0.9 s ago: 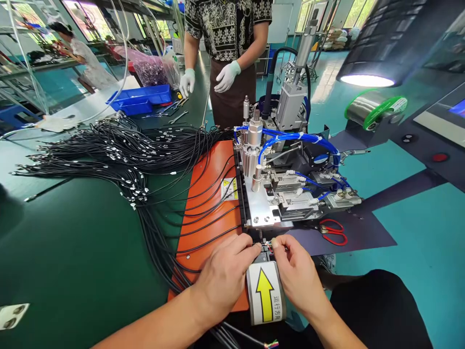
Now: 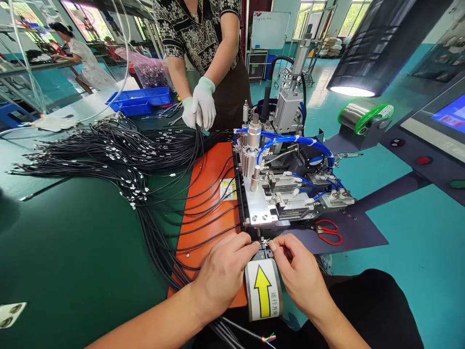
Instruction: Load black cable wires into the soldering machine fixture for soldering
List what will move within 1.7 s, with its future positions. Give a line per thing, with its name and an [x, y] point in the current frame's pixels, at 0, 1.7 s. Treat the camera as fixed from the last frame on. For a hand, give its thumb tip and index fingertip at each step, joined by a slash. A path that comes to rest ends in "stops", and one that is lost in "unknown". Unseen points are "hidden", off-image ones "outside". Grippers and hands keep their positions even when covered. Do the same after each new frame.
black cable with colored wire ends: [190, 269] [214, 253]
black cable with colored wire ends: [243, 329] [237, 321]
left hand: [252, 251]/[261, 250] [250, 286]/[248, 305]
right hand: [274, 242]/[272, 253] [247, 330]/[247, 336]

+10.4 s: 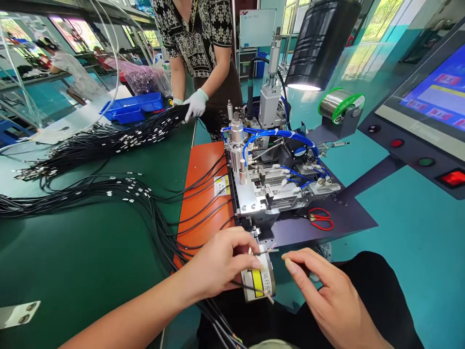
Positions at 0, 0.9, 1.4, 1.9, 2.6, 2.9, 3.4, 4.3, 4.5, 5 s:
black cable with colored wire ends: [259, 253] [255, 238] stops
left hand: [260, 262]/[260, 259] [252, 243]/[251, 256] [252, 243]/[248, 256] [253, 241]/[247, 257] [252, 241]/[258, 240] [252, 246]/[257, 247] stops
right hand: [290, 266]/[282, 262] [273, 243]/[268, 230] [272, 242]/[265, 232] [278, 239]/[273, 227] [279, 234]/[273, 227] [278, 246]/[269, 234] [270, 245]/[262, 236] [271, 238]/[265, 233] [270, 242]/[263, 236] [269, 239]/[266, 231]

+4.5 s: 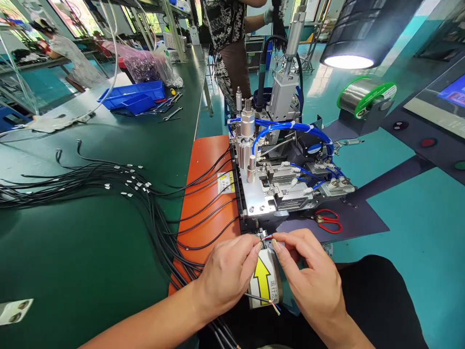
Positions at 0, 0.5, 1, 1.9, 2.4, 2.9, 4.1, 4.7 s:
left hand: [259, 250]/[264, 252] [258, 250]/[263, 252] [260, 252]/[264, 254] [262, 256]/[266, 257] [259, 252]/[263, 255] [255, 249]/[263, 246] [247, 242]/[259, 236] [248, 243]/[259, 237]
right hand: [279, 247]/[273, 241] [278, 244]/[275, 235] [275, 250]/[269, 254] [273, 244]/[268, 249] [275, 245]/[272, 253] [273, 236]/[272, 244] [270, 229]/[269, 239] [272, 230]/[269, 237]

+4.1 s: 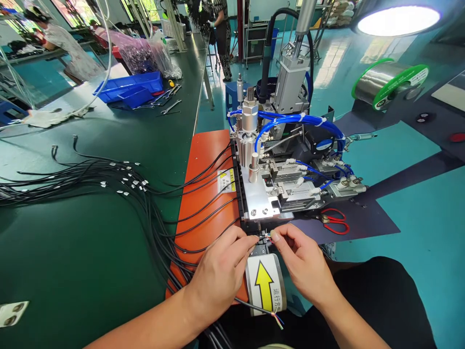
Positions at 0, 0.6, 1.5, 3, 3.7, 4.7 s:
black cable with colored wire ends: [259, 239] [259, 240] [259, 239] [259, 240] [258, 240] [201, 251]
black cable with colored wire ends: [254, 307] [254, 307] [254, 307] [254, 307] [254, 307] [264, 308]
left hand: [248, 247]/[261, 241] [249, 248]/[261, 241] [247, 246]/[260, 240] [248, 247]/[260, 242] [244, 250]/[259, 241] [260, 274]/[273, 261]
right hand: [273, 233]/[272, 243] [275, 233]/[272, 241] [273, 232]/[271, 241] [278, 236]/[271, 233] [275, 234]/[273, 241] [282, 317]/[274, 317]

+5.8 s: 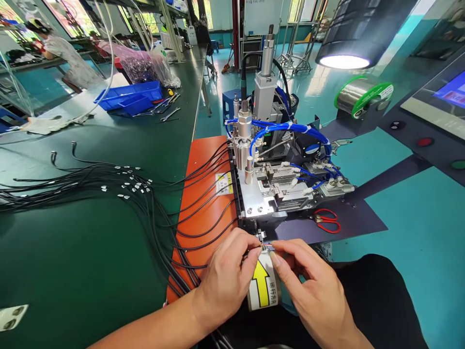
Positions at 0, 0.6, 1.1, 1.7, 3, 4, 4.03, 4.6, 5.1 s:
black cable with colored wire ends: [261, 248] [260, 250] [260, 249] [261, 249] [260, 248] [261, 244] [261, 244] [257, 237] [257, 236]
left hand: [256, 250]/[259, 252] [255, 251]/[259, 254] [254, 252]/[257, 256] [255, 252]/[258, 256] [255, 253]/[260, 254] [253, 255]/[265, 249] [251, 255]/[264, 249] [245, 241]/[259, 237] [247, 241]/[259, 237]
right hand: [277, 259]/[271, 251] [279, 269]/[268, 252] [279, 261]/[269, 251] [280, 247]/[276, 247] [275, 241]/[271, 248] [272, 238]/[269, 251] [271, 238]/[269, 250] [270, 231]/[267, 240] [269, 231]/[267, 239]

